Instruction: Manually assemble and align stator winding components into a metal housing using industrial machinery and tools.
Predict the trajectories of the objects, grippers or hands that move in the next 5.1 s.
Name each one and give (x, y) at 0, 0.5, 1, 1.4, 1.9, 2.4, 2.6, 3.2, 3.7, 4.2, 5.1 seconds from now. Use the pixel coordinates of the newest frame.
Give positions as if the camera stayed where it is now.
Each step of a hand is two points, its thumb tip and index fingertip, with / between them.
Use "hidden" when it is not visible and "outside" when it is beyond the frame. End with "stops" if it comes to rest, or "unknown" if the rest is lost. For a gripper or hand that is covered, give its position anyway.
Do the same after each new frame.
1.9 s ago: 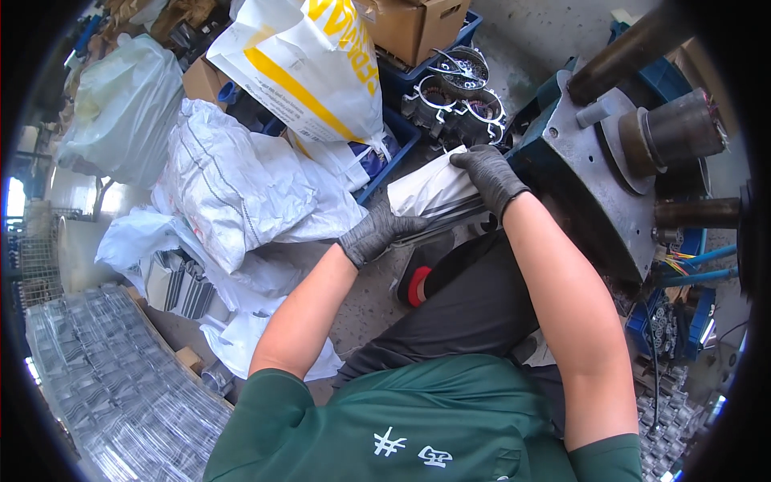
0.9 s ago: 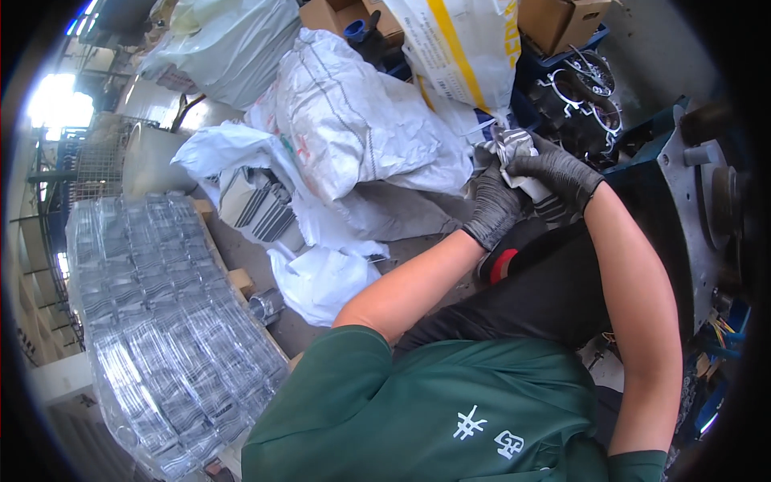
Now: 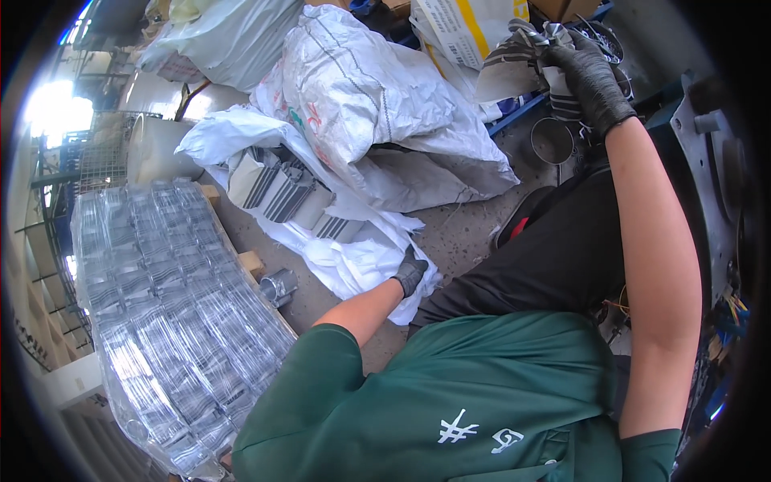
shiny steel sleeve: hidden hidden (349, 257) (381, 278) (557, 133) (586, 149) (583, 138) (547, 98) (558, 92) (580, 77) (574, 94)
shiny steel sleeve: hidden hidden hidden (333, 219) (333, 219) (333, 219) (333, 219) (333, 219) (333, 219) (333, 219) (317, 227)
bunch of striped wrapping paper: (530, 66) (534, 66) (536, 60) (565, 78) (577, 128) (578, 132) (582, 124) (551, 88) (568, 92) (594, 56) (577, 51)
open white plastic sack: (313, 211) (332, 221) (340, 202) stops
left hand: (425, 265)/(412, 243) (454, 288)/(457, 277) (341, 257)/(356, 232) (392, 260)/(389, 244) (509, 129)/(499, 108) (541, 159)/(557, 142) (562, 180)/(557, 166) (542, 110)/(563, 110) (615, 121)/(611, 93) (568, 92)/(555, 73) (291, 229)/(295, 231)
right hand: (542, 55)/(541, 39) (543, 56)/(541, 39) (547, 51)/(546, 32) (563, 76)/(558, 60) (581, 110)/(569, 110) (569, 111)/(573, 115) (584, 91)/(591, 102) (548, 102)/(548, 87) (584, 78)/(591, 64) (619, 62)/(619, 63) (604, 43)/(595, 32)

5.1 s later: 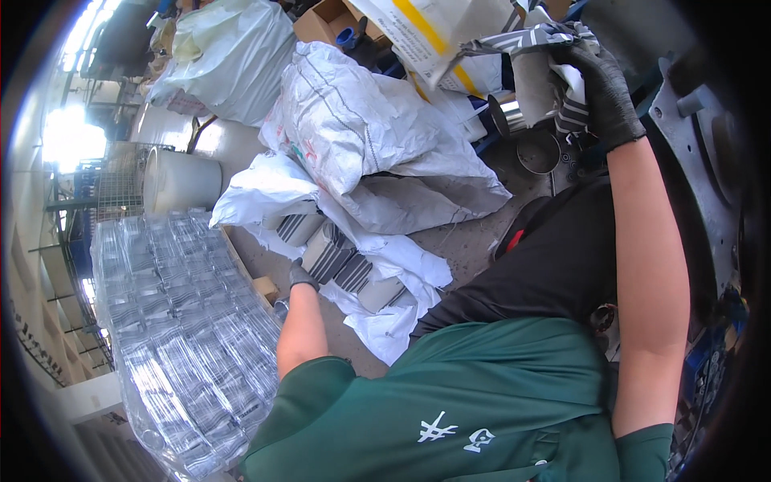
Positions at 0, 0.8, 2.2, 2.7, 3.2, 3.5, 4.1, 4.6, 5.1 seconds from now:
shiny steel sleeve: (325, 253) (460, 198) (436, 193) (502, 212) (502, 212) (480, 241) (574, 180) (536, 167) (513, 171)
bunch of striped wrapping paper: (540, 60) (572, 81) (496, 168) (486, 100) (540, 54) (569, 56) (584, 64) (576, 63) (552, 64)
left hand: (301, 256)/(305, 257) (426, 216)/(422, 182) (510, 183)/(513, 160) (524, 119)/(516, 94) (495, 243)/(501, 233) (462, 210)/(457, 197) (490, 217)/(497, 206) (492, 203)/(494, 194) (363, 239)/(360, 236)
right hand: (564, 45)/(556, 36) (604, 58)/(574, 68) (503, 169)/(495, 141) (526, 103)/(518, 90) (572, 79)/(574, 71) (593, 78)/(588, 66) (599, 77)/(595, 66) (590, 75)/(591, 64) (571, 43)/(571, 19)

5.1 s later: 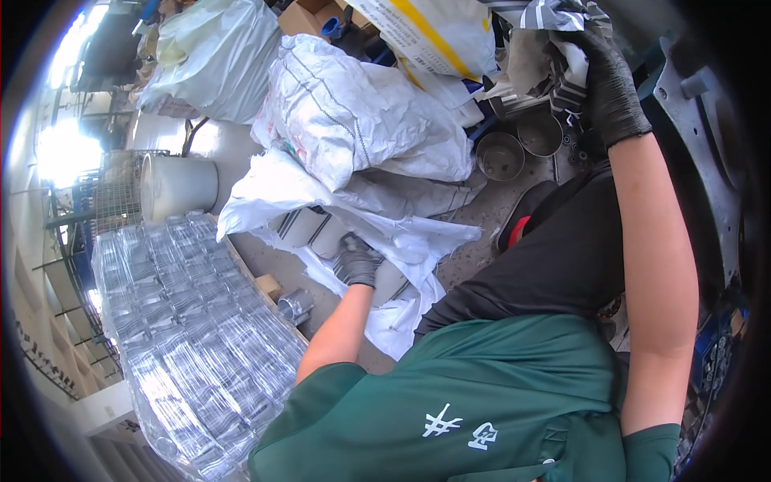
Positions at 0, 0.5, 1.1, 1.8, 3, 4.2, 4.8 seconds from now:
shiny steel sleeve: (331, 239) (388, 245) (446, 182) (547, 146) (496, 123) (515, 138) (515, 138)
bunch of striped wrapping paper: (540, 42) (578, 65) (545, 43) (546, 73) (505, 148) (500, 77) (554, 54)
left hand: (358, 235)/(356, 232) (337, 263)/(346, 258) (427, 207)/(417, 173) (525, 200)/(533, 174) (472, 95)/(485, 91) (351, 256)/(349, 257) (389, 296)/(392, 289)
right hand: (559, 18)/outside (548, 22)/(540, 22) (586, 44)/(548, 42) (568, 75)/(569, 72) (541, 169)/(522, 138) (531, 32)/(515, 15) (596, 5)/outside

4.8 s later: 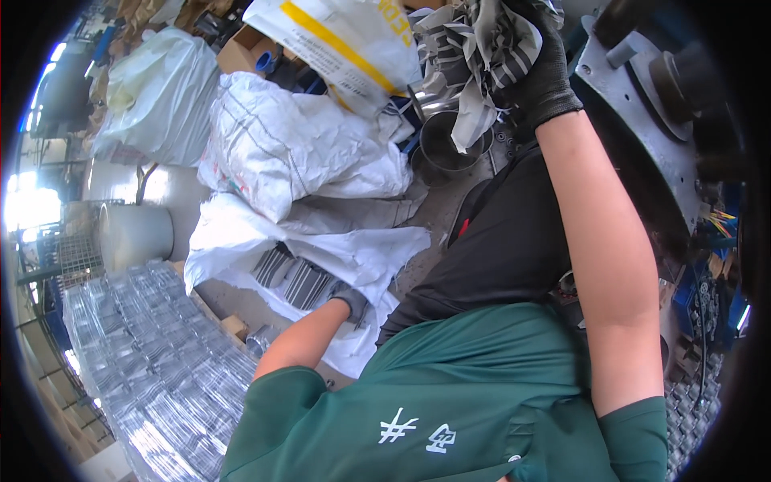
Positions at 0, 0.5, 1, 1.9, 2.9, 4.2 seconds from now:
shiny steel sleeve: (347, 301) (354, 234) (451, 1) (694, 198) (687, 169) (712, 196)
bunch of striped wrapping paper: (479, 54) (506, 54) (534, 54) (732, 236) hidden (359, 186)
stuffed white woven sack: (295, 151) (295, 151) (295, 151) (295, 151) (295, 151) (292, 131)
left hand: (356, 313)/(359, 306) (332, 248)/(331, 215) (457, 56)/(438, 5) (660, 219)/(669, 195) (678, 125)/(673, 122) (344, 153)/(349, 147)
right hand: (517, 1)/outside (550, 19)/outside (546, 79)/(541, 42) unknown

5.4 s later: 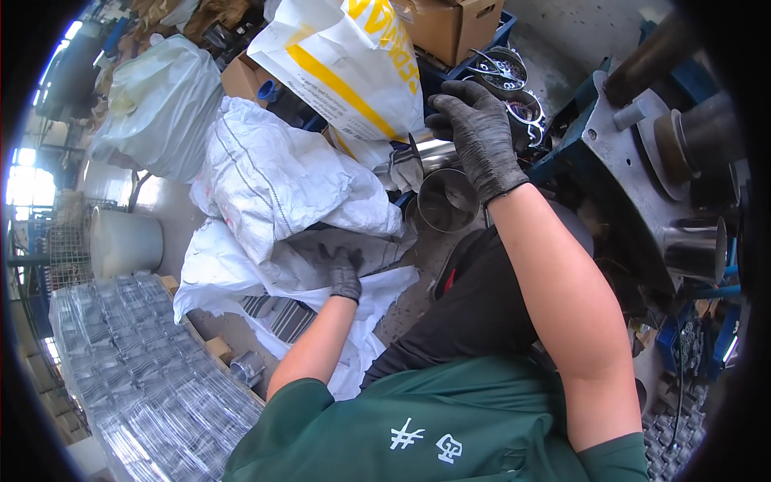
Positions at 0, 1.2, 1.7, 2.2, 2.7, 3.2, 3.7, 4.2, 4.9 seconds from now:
stuffed white woven sack: (289, 181) (302, 183) (323, 181) (613, 423) stops
blue press control lever: (679, 386) (679, 386) (679, 386) (679, 386) (710, 367) (712, 363) (711, 361) (710, 372) hidden
left hand: (350, 243)/(333, 238) (303, 205)/(294, 192) (321, 183)/(314, 167) (387, 231)/(379, 226) (675, 252)/(704, 208) (691, 249)/(696, 232) unknown
right hand: (443, 98)/(443, 90) (452, 115)/(447, 106) (682, 374)/(694, 367) (671, 432)/(679, 431) unknown

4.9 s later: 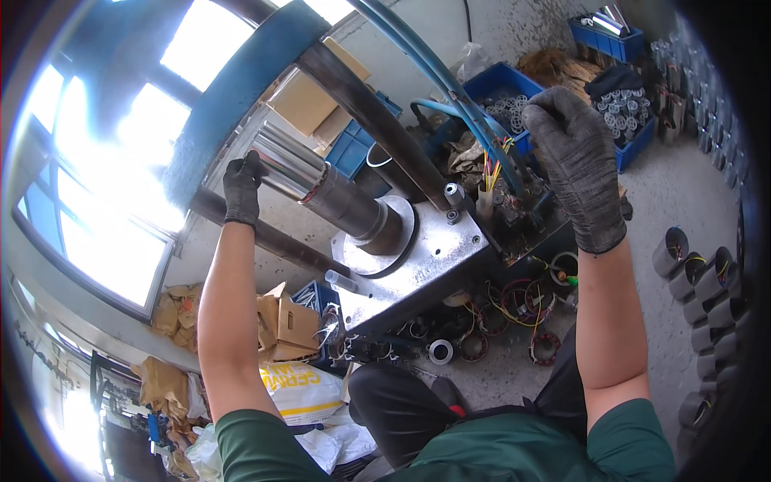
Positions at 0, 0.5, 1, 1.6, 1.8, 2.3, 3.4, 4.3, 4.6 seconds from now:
blue press control lever: hidden hidden hidden hidden hidden (539, 221) (561, 248) stops
left hand: (254, 149)/(256, 163) (256, 155)/(253, 160) (266, 149)/(264, 159) (268, 153)/(266, 165) (273, 154)/(266, 159) (389, 247)/(367, 238) (463, 258)/(446, 232) (395, 243)/(378, 233) (389, 243)/(363, 231)
right hand: (527, 112)/(531, 111) (530, 110)/(531, 110) (531, 109)/(532, 110) (533, 112)/(532, 109) (538, 120)/(533, 114) (576, 202)/(562, 188) (603, 317)/(613, 309) (604, 311)/(612, 307) (604, 309)/(615, 306)

